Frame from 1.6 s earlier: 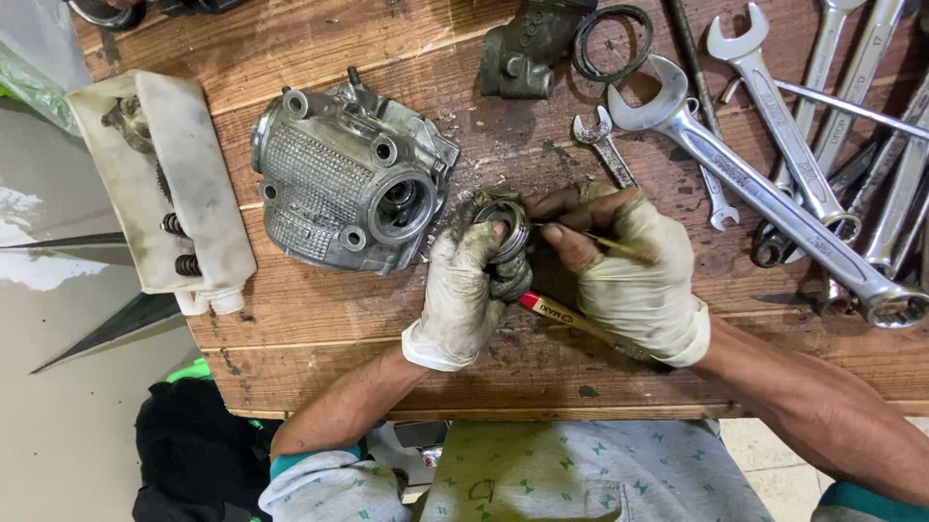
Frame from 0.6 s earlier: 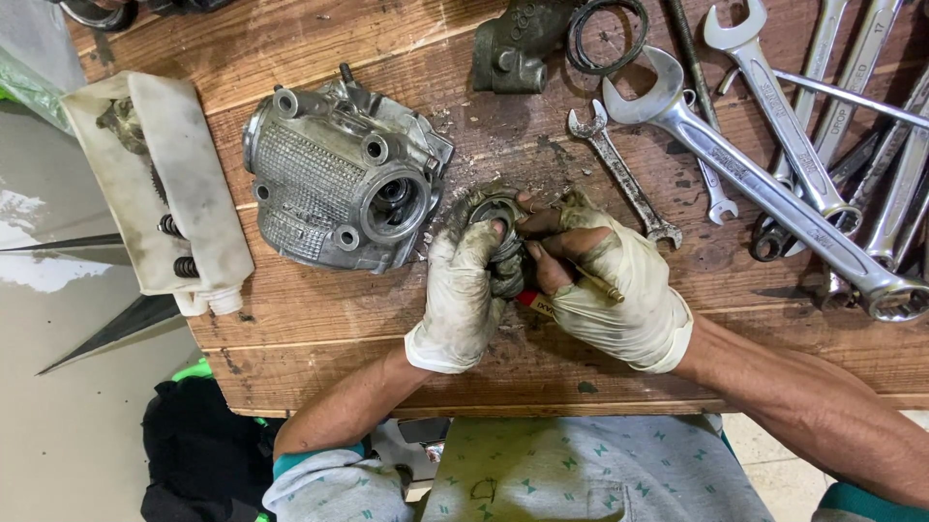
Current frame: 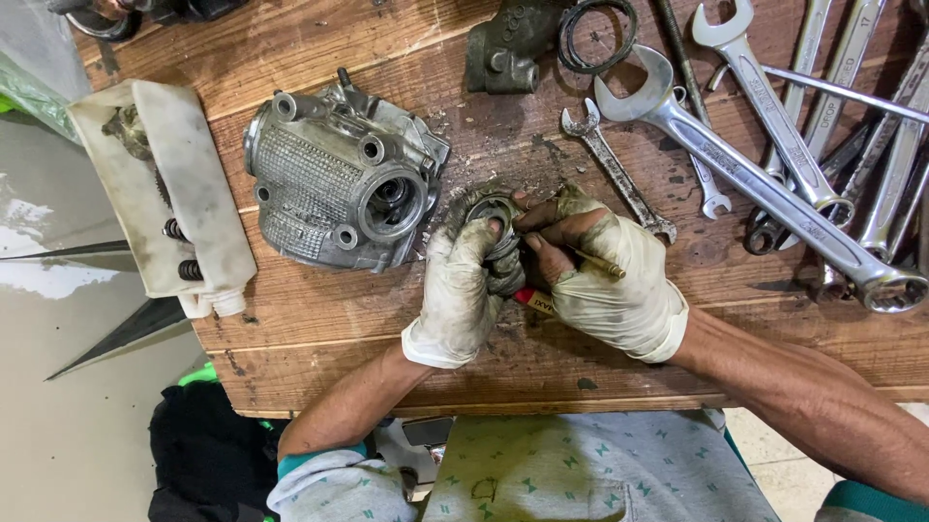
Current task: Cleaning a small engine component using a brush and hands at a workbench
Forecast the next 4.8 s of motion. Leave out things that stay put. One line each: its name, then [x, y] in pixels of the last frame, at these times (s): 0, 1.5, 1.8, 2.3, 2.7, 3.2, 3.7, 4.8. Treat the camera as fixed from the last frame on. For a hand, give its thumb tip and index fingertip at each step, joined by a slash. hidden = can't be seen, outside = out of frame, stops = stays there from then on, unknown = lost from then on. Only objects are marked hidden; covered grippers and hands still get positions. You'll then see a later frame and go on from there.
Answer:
round threaded metal cap: [491, 225] [502, 234] [504, 237] [507, 240] [508, 239] [519, 258] [503, 250] [512, 237]
thin brass-handled pick tool: [581, 254] [598, 232] [602, 222] [601, 261] [601, 296] [617, 260] [698, 228] [612, 259]
left hand: [505, 214]/[500, 225] [508, 223]/[502, 222] [511, 232]/[507, 217] [509, 237]/[517, 192] [511, 239]/[523, 194] [522, 260]/[541, 198] [486, 233]/[523, 234] [494, 229]/[529, 202]
right hand: [523, 240]/[527, 242] [543, 216]/[551, 229] [553, 209]/[559, 219] [581, 230]/[575, 196] [533, 269]/[535, 244] [566, 227]/[586, 217] [658, 205]/[597, 190] [551, 260]/[557, 249]

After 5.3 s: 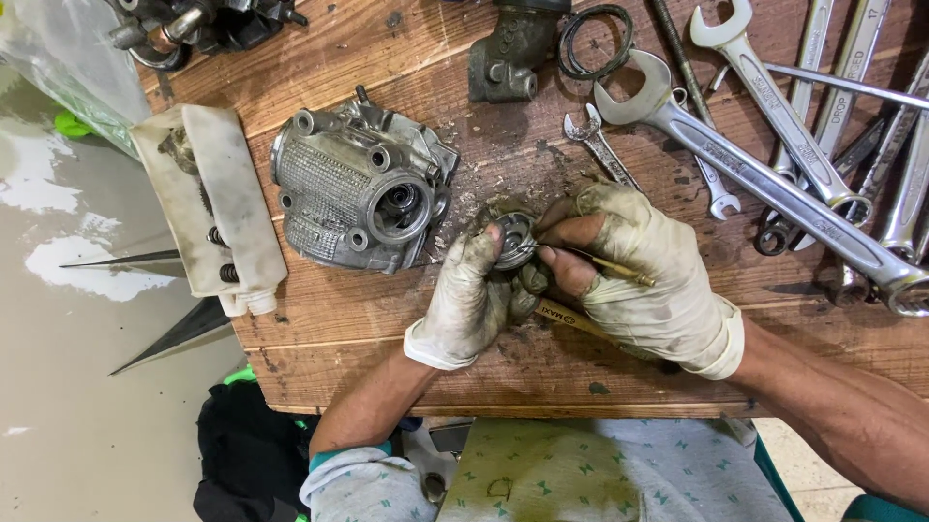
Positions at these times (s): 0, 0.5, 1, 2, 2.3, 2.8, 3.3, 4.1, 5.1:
thin brass-handled pick tool: [599, 262] [589, 274] [583, 277] [589, 273] [576, 285] [587, 249] [576, 278] [590, 248] [611, 246]
left hand: [494, 229]/[522, 227] [499, 227]/[522, 218] [505, 229]/[516, 229] [509, 231]/[517, 221] [506, 232]/[510, 220] [510, 234]/[518, 214] [512, 232]/[519, 210] [515, 241]/[514, 239] [527, 240]/[520, 226]
right hand: [544, 251]/[550, 242] [537, 261]/[545, 247] [535, 256]/[542, 246] [537, 249]/[544, 246] [530, 262]/[536, 255] [546, 237]/[546, 234] [529, 262]/[531, 250] [548, 239]/[547, 238] [548, 237]/[552, 234]

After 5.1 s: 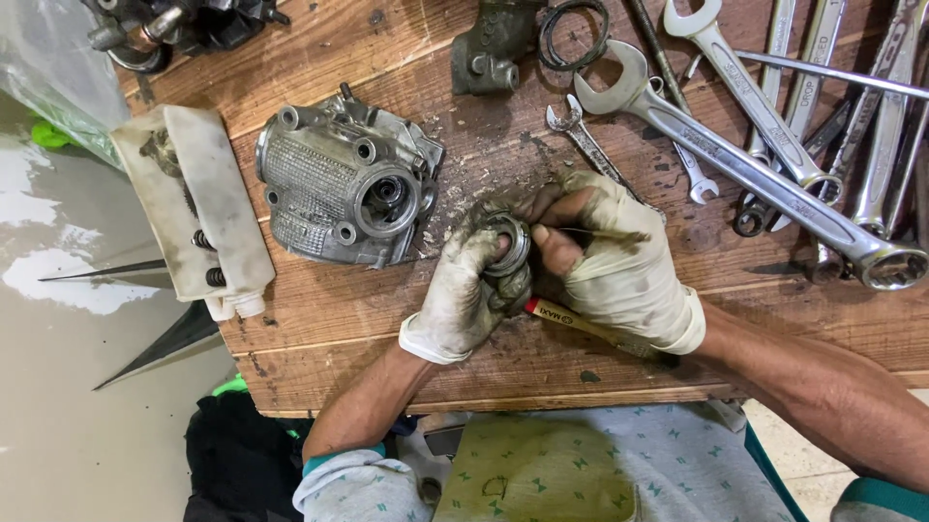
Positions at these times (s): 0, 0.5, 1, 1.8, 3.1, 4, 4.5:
thin brass-handled pick tool: [595, 233] [614, 240] [584, 268] [567, 276] [572, 266] [620, 250] [600, 254]
left hand: [514, 234]/[506, 220] [496, 212]/[507, 208] [502, 220]/[507, 230] [505, 217]/[505, 220] [507, 218]/[506, 220] [499, 237]/[507, 201] [499, 228]/[519, 209]
right hand: [534, 227]/[538, 223] [545, 237]/[550, 230] [528, 255]/[534, 241] [521, 255]/[526, 241] [529, 251]/[534, 240] [561, 235]/[546, 215] [545, 249]/[560, 233]

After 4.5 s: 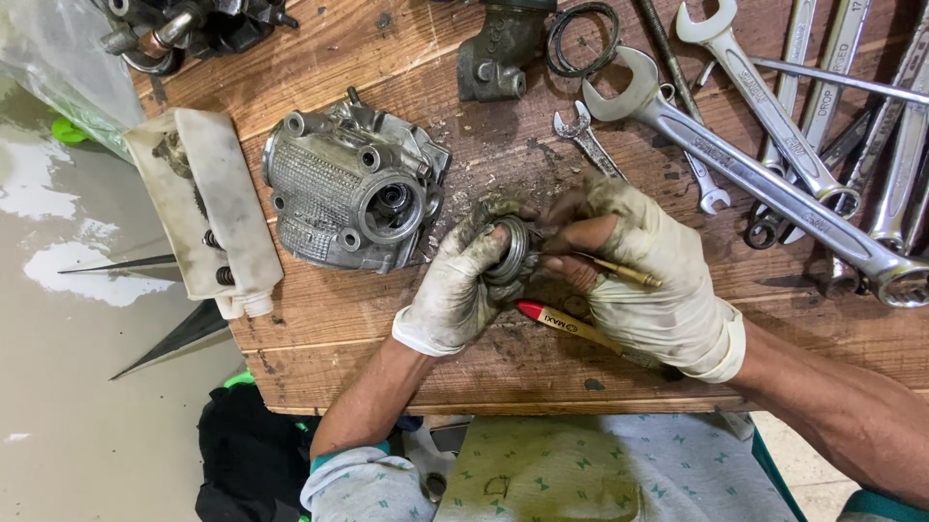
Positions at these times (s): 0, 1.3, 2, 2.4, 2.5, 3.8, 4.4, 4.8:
thin brass-handled pick tool: [607, 265] [591, 255] [580, 268] [593, 263] [588, 268] [596, 255] [601, 257] [622, 260]
left hand: [505, 233]/[526, 214] [515, 242]/[521, 234] [512, 235]/[515, 227] [512, 236]/[516, 228] [512, 236]/[520, 226] [512, 237]/[518, 229] [508, 250]/[519, 210] [503, 257]/[529, 211]
right hand: [550, 258]/[566, 243] [546, 243]/[551, 237] [533, 260]/[545, 248] [541, 256]/[549, 252] [537, 261]/[545, 254] [543, 250]/[553, 241] [546, 248]/[555, 241] [555, 251]/[568, 244]

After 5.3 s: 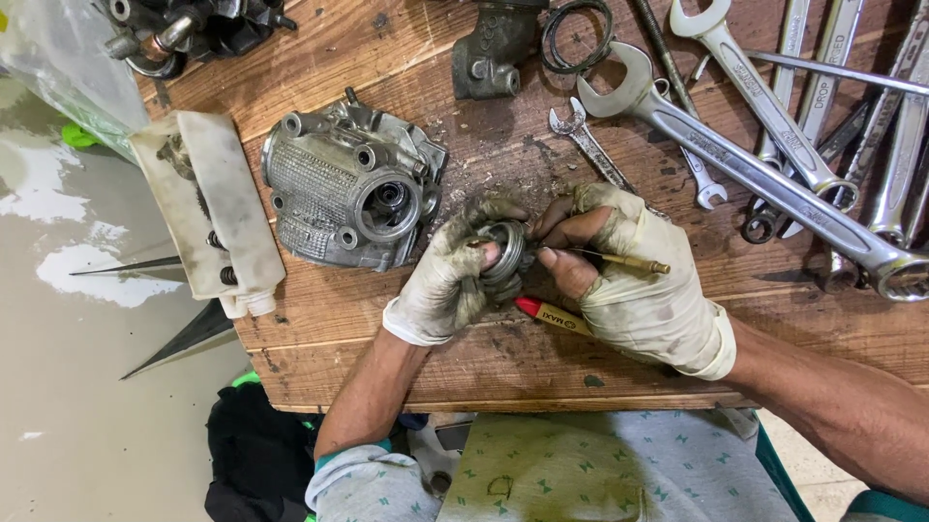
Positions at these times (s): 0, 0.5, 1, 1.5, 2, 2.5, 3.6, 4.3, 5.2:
thin brass-handled pick tool: [607, 258] [584, 268] [579, 271] [591, 248] [562, 288] [599, 241] [582, 268] [593, 246] [580, 260]
left hand: [495, 253]/[516, 214] [505, 250]/[521, 210] [508, 251]/[522, 215] [506, 254]/[521, 222] [509, 250]/[525, 216] [500, 264]/[525, 216] [498, 262]/[518, 211] [498, 270]/[519, 224] [502, 272]/[524, 218]
right hand: [546, 250]/[556, 244] [531, 258]/[538, 246] [527, 261]/[535, 249] [536, 243]/[543, 239] [525, 268]/[530, 254] [544, 239]/[548, 227] [531, 265]/[542, 249] [539, 247]/[547, 242] [532, 261]/[541, 250]

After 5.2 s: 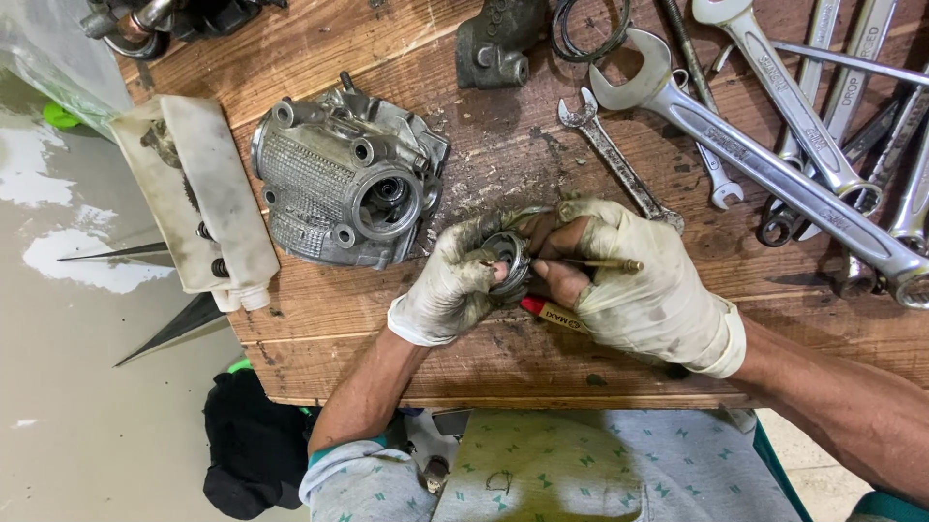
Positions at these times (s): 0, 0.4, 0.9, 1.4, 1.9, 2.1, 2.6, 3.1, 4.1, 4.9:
thin brass-handled pick tool: [589, 262] [596, 241] [581, 279] [576, 276] [586, 273] [578, 287] [579, 286] [577, 297] [593, 262] [590, 246]
left hand: [506, 273]/[529, 214] [510, 277]/[532, 225] [511, 267]/[525, 209] [509, 271]/[545, 200] [508, 263]/[536, 203] [507, 263]/[536, 200] [514, 257]/[535, 199] [517, 249]/[527, 192] [517, 243]/[524, 193] [520, 251]/[527, 227]
right hand: [539, 263]/[548, 252] [547, 243]/[549, 240] [539, 273]/[540, 259] [534, 268]/[543, 256] [530, 271]/[539, 259] [528, 280]/[538, 264] [530, 274]/[536, 262] [524, 274]/[534, 268] [538, 248]/[548, 246] [538, 236]/[548, 238]

